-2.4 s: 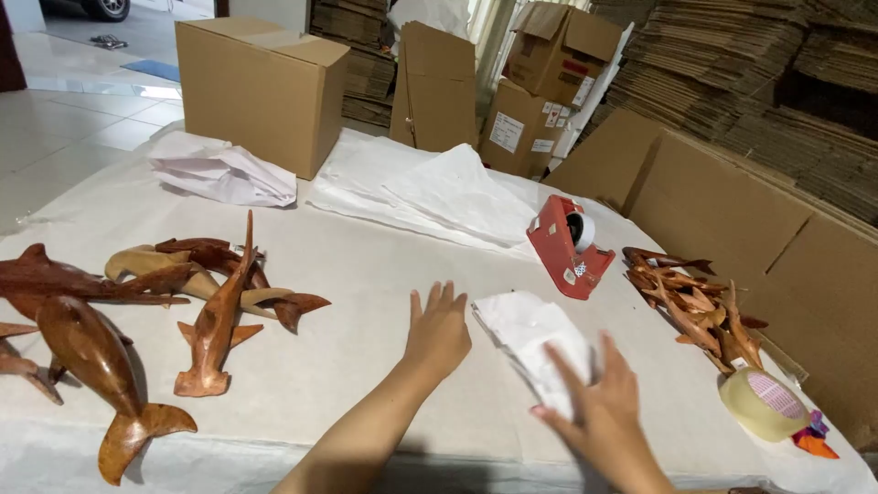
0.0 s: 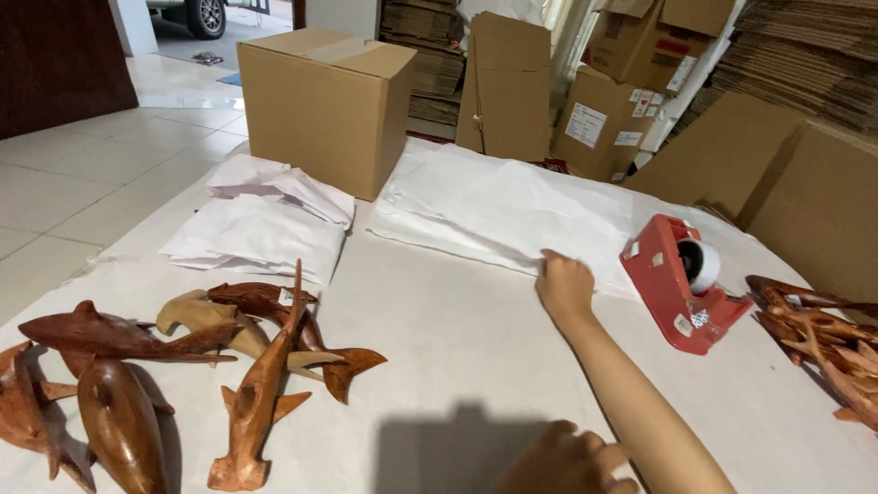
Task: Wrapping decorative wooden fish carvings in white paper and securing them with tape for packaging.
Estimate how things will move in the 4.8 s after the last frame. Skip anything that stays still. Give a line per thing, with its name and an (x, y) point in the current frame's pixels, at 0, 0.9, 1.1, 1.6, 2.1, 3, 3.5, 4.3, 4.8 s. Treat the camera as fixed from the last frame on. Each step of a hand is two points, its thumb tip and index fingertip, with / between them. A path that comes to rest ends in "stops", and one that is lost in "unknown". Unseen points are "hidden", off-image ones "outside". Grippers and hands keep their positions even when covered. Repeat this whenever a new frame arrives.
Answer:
white wrapping paper sheet: (487, 209) (541, 402) (537, 412) stops
larger wooden hammerhead shark: (261, 391) (261, 391) (281, 360) (318, 363) (547, 360) (540, 362) (543, 368) (530, 344) (226, 365)
left hand: (618, 488)/outside (440, 464)/(431, 427) (300, 403)/(245, 346) (326, 405)/(320, 350) (534, 360)/(556, 361) (518, 381)/(534, 350) (523, 380)/(539, 340) (526, 364)/(525, 322) (192, 354)/(215, 345)
right hand: (550, 269)/(542, 258) outside/(601, 492) outside outside outside outside outside outside outside

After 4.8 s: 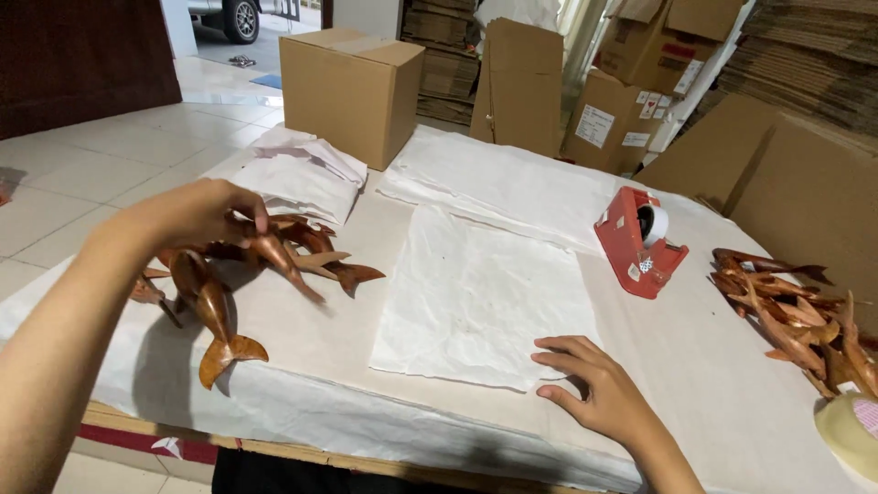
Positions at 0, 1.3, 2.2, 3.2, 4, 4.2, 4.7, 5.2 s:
white wrapping paper sheet: (480, 299) (480, 299) (480, 299) (489, 297) (479, 281) (483, 279) stops
larger wooden hammerhead shark: (268, 247) (295, 247) stops
smaller wooden hammerhead shark: (147, 291) (180, 195) (510, 288) (502, 283) hidden hidden hidden hidden
left hand: (245, 242)/(260, 239) (194, 219)/(195, 167) (486, 285)/(502, 265) (403, 353)/(404, 353) (422, 244)/(426, 247) (420, 250)/(420, 250) (431, 228)/(419, 199) (497, 308)/(500, 282)
right hand: (538, 389)/(530, 361) (537, 387)/(531, 358) (540, 388)/(532, 358) (559, 373)/(546, 357) (558, 286)/(555, 295) (553, 282)/(551, 291) (545, 303)/(549, 309) (543, 309)/(546, 303)

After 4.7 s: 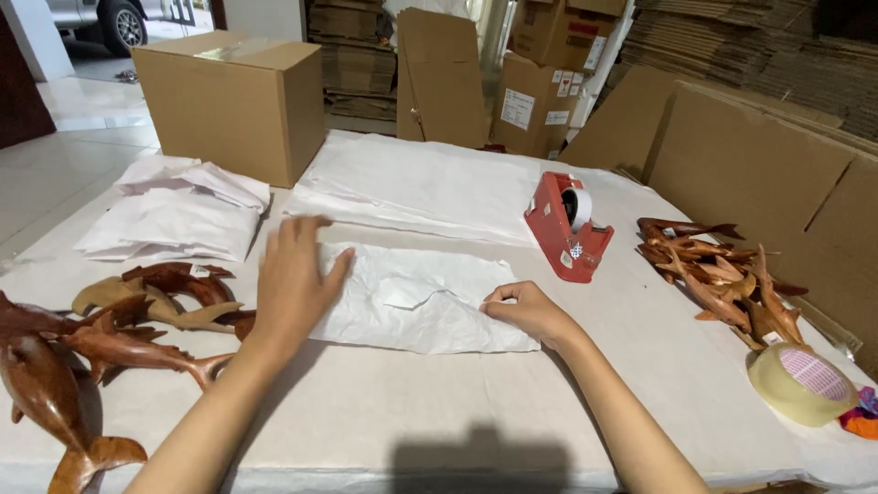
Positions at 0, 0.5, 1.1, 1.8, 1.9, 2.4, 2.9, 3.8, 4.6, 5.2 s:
white wrapping paper sheet: (418, 298) (420, 297) (419, 293) (418, 301) (419, 303) (423, 316) (423, 316) (421, 322) (423, 307) (426, 310)
left hand: (347, 254)/(327, 223) (436, 327)/(436, 297) (435, 329)/(437, 299) (422, 309)/(405, 254) (426, 313)/(428, 241) (413, 313)/(416, 308) (399, 316)/(407, 314) (432, 336)/(418, 289) (425, 341)/(424, 294) (418, 337)/(419, 306)
right hand: (487, 311)/(491, 316) (486, 317)/(488, 309) (458, 268)/(459, 259) (457, 324)/(453, 313) (457, 325)/(454, 313) (457, 328)/(457, 324) (456, 331)/(454, 307) (400, 475)/(401, 398) (418, 350)/(422, 322) (441, 335)/(436, 307)

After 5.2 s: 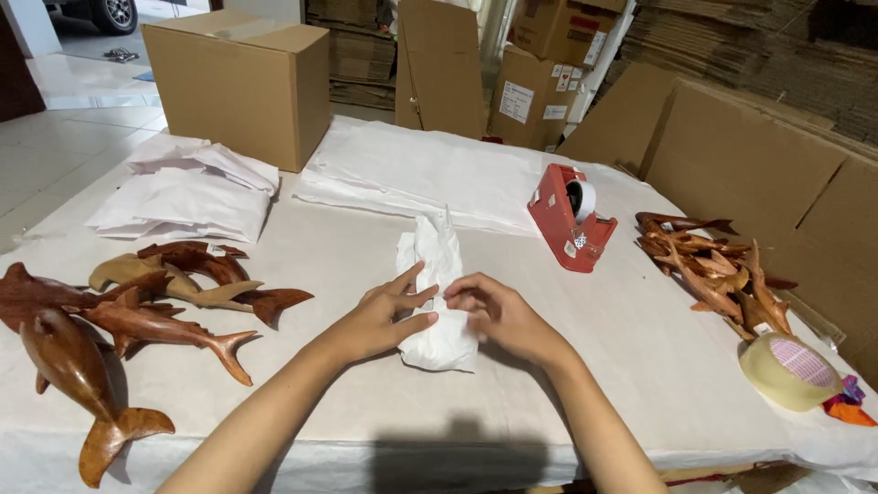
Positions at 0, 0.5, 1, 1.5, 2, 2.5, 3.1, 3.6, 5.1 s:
white wrapping paper sheet: (438, 296) (440, 294) (437, 295) (441, 290) (452, 300) (458, 306) (468, 322) (465, 337) (471, 362)
left hand: (434, 321)/(432, 292) (436, 328)/(433, 264) (434, 323)/(420, 269) (445, 324)/(433, 266) (449, 338)/(446, 308) (449, 346)/(451, 310) (447, 342)/(462, 322) (427, 329)/(427, 308) (443, 353)/(440, 337)
right hand: (455, 319)/(448, 293) (453, 276)/(448, 242) (429, 267)/(428, 264) (430, 274)/(431, 225) (432, 250)/(441, 240) (451, 247)/(443, 244) (475, 271)/(466, 241) (510, 306)/(522, 288) (541, 362)/(529, 360)

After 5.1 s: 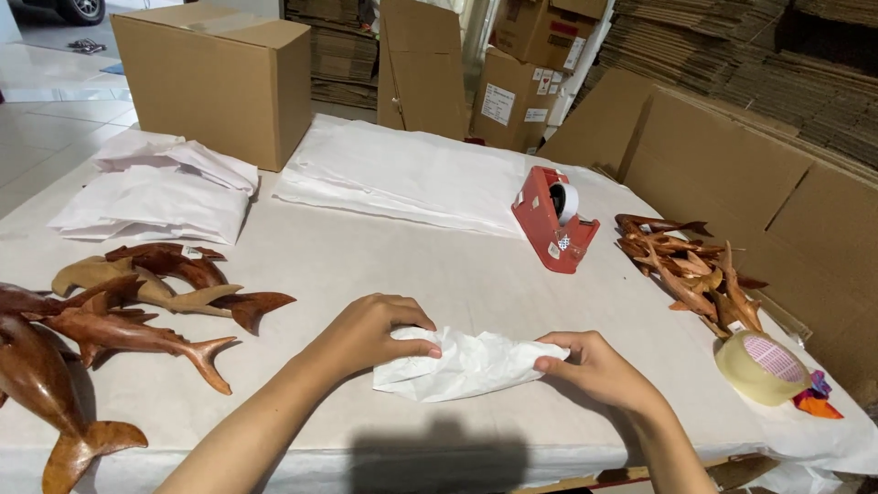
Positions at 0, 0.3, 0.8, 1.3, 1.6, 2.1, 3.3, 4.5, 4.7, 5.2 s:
white wrapping paper sheet: (466, 364) (466, 360) (466, 354) (469, 345) (461, 343) (456, 338) (465, 330) stops
left hand: (439, 355)/(435, 339) (438, 354)/(435, 332) (422, 357)/(427, 333) (427, 354)/(425, 335) (427, 353)/(422, 335) (429, 355)/(422, 340) (429, 357)/(422, 339) (426, 349)/(418, 332) stops
right hand: (534, 362)/(522, 360) (533, 356)/(520, 358) (529, 334)/(532, 341) (541, 339)/(551, 316) (521, 344)/(535, 314) (508, 335)/(503, 310) (586, 201)/(591, 212) (580, 218)/(573, 231) (581, 221)/(571, 229) (558, 228)/(548, 233)

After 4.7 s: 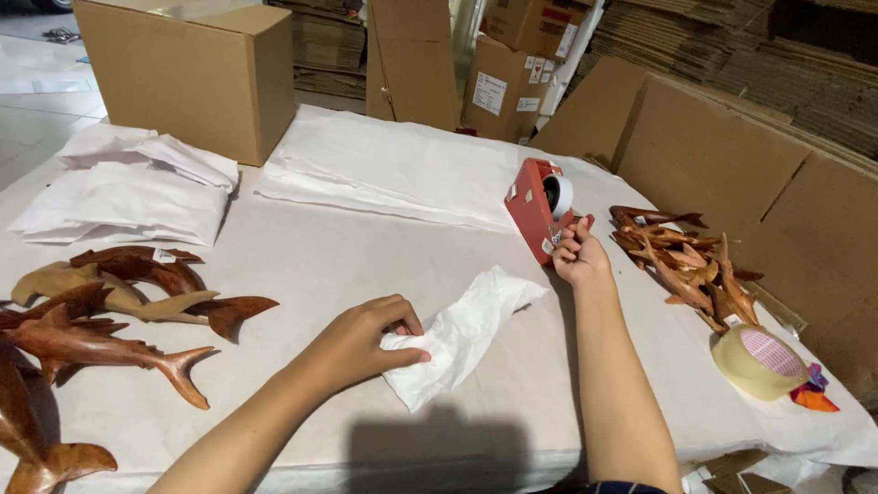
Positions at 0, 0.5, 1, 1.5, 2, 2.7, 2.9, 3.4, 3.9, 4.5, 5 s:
white wrapping paper sheet: (461, 333) (462, 335) (458, 342) (457, 338) (458, 339) (482, 323) (479, 320) (455, 351) (458, 342) (462, 337) (442, 307)
left hand: (418, 362)/(415, 340) (421, 363)/(419, 340) (422, 364)/(424, 329) (430, 364)/(423, 317) (425, 364)/(426, 300) (429, 364)/(429, 305) (428, 364)/(429, 309) (428, 366)/(427, 306) (430, 368)/(431, 306) (431, 368)/(433, 304) (376, 311)/(387, 290)
right hand: (582, 218)/(572, 226) (561, 228)/(551, 233) (489, 320)/(443, 312) (433, 328)/(427, 352) (433, 336)/(449, 359) (433, 346)/(439, 327) (437, 343)/(442, 324) (433, 345)/(471, 304) (444, 340)/(441, 324) (445, 340)/(448, 337) (541, 280)/(525, 257)

